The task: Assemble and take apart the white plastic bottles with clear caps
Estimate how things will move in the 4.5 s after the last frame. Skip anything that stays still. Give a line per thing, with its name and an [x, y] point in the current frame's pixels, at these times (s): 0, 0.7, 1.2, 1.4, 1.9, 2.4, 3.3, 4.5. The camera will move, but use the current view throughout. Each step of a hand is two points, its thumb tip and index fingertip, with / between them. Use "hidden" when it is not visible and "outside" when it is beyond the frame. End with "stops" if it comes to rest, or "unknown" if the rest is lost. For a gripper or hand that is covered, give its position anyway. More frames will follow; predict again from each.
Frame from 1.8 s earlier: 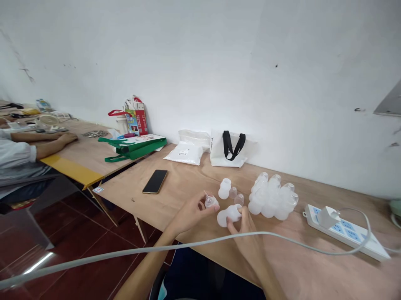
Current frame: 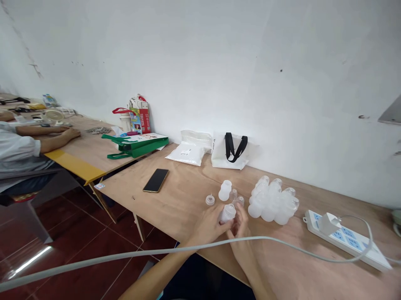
white plastic bottle: [227, 216] [225, 215] [224, 218] [223, 212] [222, 211] [221, 208] [224, 210] [225, 211]
translucent screw-on nipple top: [230, 210] [231, 211] [235, 215] [238, 213] [239, 219] [239, 215] [242, 219] [244, 216]
left hand: [232, 222]/[231, 216] [230, 213]/[232, 209] [230, 232]/[223, 215] [233, 225]/[229, 206] [228, 211]/[220, 203] [227, 210]/[217, 204] [230, 215]/[221, 204] [233, 219]/[223, 207]
right hand: [228, 222]/[235, 204] [232, 216]/[236, 212] [234, 217]/[238, 202] [237, 218]/[238, 207] [237, 227]/[238, 213] [236, 223]/[239, 209] [237, 227]/[236, 207] [241, 222]/[240, 209]

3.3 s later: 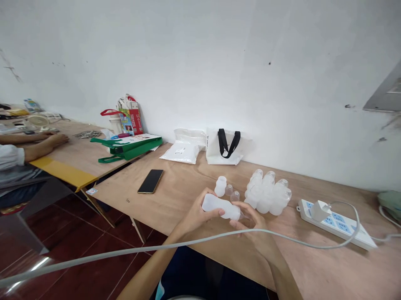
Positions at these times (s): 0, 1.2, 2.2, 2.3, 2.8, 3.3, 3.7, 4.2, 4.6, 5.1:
translucent screw-on nipple top: [237, 213] [238, 211] [218, 203] stops
translucent screw-on nipple top: [205, 196] [205, 196] [205, 196] [205, 196] [209, 196] [210, 196] [207, 196] [205, 194] [202, 188] [202, 188]
left hand: [225, 210]/[216, 201] [228, 215]/[218, 204] [211, 220]/[217, 202] [206, 212]/[213, 199] [208, 206]/[212, 191] [210, 206]/[213, 198] [211, 207]/[217, 201] [207, 196]/[208, 186] [206, 190]/[199, 177] [207, 191]/[202, 177]
right hand: [231, 221]/[231, 202] [235, 217]/[235, 203] [237, 211]/[234, 206] [237, 211]/[234, 206] [230, 187]/[225, 180] [223, 188]/[219, 179] [219, 192]/[217, 184] [218, 192]/[218, 181] [222, 189]/[219, 181] [222, 196]/[215, 187]

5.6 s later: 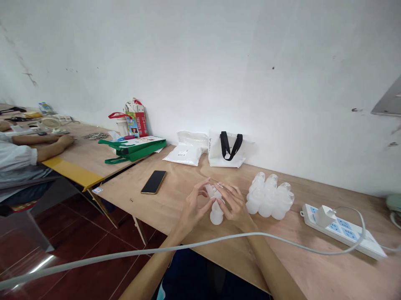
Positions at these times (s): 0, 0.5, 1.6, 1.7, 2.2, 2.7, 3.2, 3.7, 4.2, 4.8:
translucent screw-on nipple top: [212, 191] [228, 180] [217, 187] [217, 188] [219, 187] [223, 187] [223, 193] [227, 191] [227, 190] [229, 193]
left hand: [213, 198]/[209, 182] [209, 200]/[210, 190] [214, 208]/[214, 200] [214, 208]/[213, 202] [217, 207]/[214, 197] [210, 195]/[205, 188] [203, 191]/[206, 193] [212, 197]/[210, 187] unknown
right hand: [220, 200]/[212, 187] [231, 185]/[233, 174] [220, 195]/[215, 189] [219, 195]/[215, 189] [221, 193]/[221, 188] [223, 193]/[225, 181] [223, 198]/[223, 188] [228, 192]/[224, 186] [226, 195]/[224, 186] [229, 190]/[224, 191]

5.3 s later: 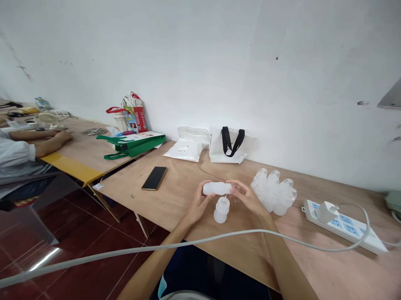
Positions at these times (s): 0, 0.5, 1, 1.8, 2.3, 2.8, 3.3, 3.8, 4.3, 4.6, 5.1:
white plastic bottle: [221, 212] [221, 212] [221, 212] [221, 212] [221, 211] [221, 209] [220, 207] [218, 203] stops
white plastic bottle: [214, 188] [214, 188] [214, 188] [221, 189] [225, 189] [220, 190] [219, 186] stops
translucent screw-on nipple top: [224, 202] [224, 202] [224, 202] [224, 202] [224, 202] [224, 200] [223, 198] [220, 194] stops
translucent screw-on nipple top: [229, 188] [228, 186] [229, 186] [232, 183] [228, 183] [221, 184] stops
left hand: [213, 193]/[210, 182] [213, 192]/[209, 182] [213, 193]/[208, 183] [211, 193]/[217, 186] [227, 220]/[227, 199] [227, 219]/[226, 198] [226, 221]/[224, 197] [225, 215]/[221, 198] stops
right hand: [229, 189]/[225, 184] [227, 192]/[226, 182] [227, 191]/[225, 182] [229, 186]/[230, 181] [224, 190]/[225, 184] [222, 194]/[219, 189] [238, 206]/[236, 207] [229, 218]/[228, 219] [228, 219]/[227, 219] [228, 219]/[226, 219] [231, 217]/[230, 217]

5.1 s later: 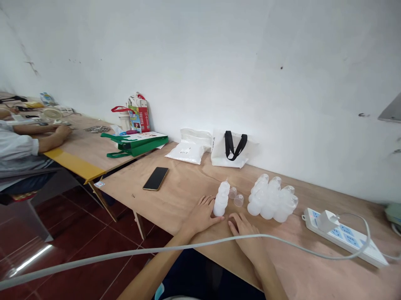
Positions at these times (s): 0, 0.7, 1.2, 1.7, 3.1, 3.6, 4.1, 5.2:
white plastic bottle: [220, 206] [217, 203] [214, 200] [218, 205] [213, 202] [215, 204] [223, 208] [217, 208]
white plastic bottle: [224, 190] [224, 190] [216, 184] stops
translucent screw-on nipple top: [222, 197] [219, 194] [215, 192] [221, 199] [223, 200] [225, 202] [229, 200] [220, 200]
translucent screw-on nipple top: [225, 185] [225, 185] [216, 179] stops
clear plastic cap: [239, 200] [240, 198] [240, 198] hidden [228, 199] [231, 198] [233, 197] [221, 196]
left hand: [225, 220]/[221, 202] [222, 213]/[218, 202] [219, 209]/[213, 198] [225, 213]/[219, 204] [218, 211]/[217, 195] [221, 212]/[219, 199] [228, 215]/[224, 200] [209, 194]/[210, 192]
right hand: [231, 221]/[230, 222] [225, 203]/[224, 201] [227, 201]/[223, 200] [230, 200]/[226, 191] [224, 197]/[221, 195] unknown

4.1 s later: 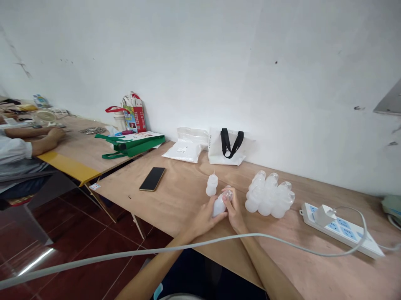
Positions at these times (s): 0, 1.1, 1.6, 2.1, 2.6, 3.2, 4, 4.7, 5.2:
white plastic bottle: [211, 187] [211, 187] [211, 186] [202, 190] [203, 193] [203, 193] [204, 191] [204, 192] [208, 193]
translucent screw-on nipple top: [225, 197] [214, 199] stops
translucent screw-on nipple top: [213, 178] [213, 178] [212, 178] [203, 183] hidden hidden [214, 186] stops
clear plastic cap: [228, 194] [215, 194] stops
clear plastic cap: hidden [227, 189] [223, 187] [225, 188] [226, 188] [222, 190] [221, 186] [220, 187] [220, 183]
left hand: [225, 212]/[222, 198] [206, 192]/[207, 190] [209, 196]/[207, 183] [207, 195]/[204, 187] [206, 197]/[207, 189] [207, 198]/[208, 187] [206, 197]/[204, 187] [206, 196]/[205, 188] [211, 202]/[211, 189]
right hand: [226, 195]/[223, 193] [224, 199]/[220, 188] [220, 200]/[216, 186] [218, 202]/[209, 192] [227, 189]/[230, 183] [222, 193]/[224, 188] [223, 193]/[225, 187] [223, 195]/[222, 189] [223, 195]/[224, 181]

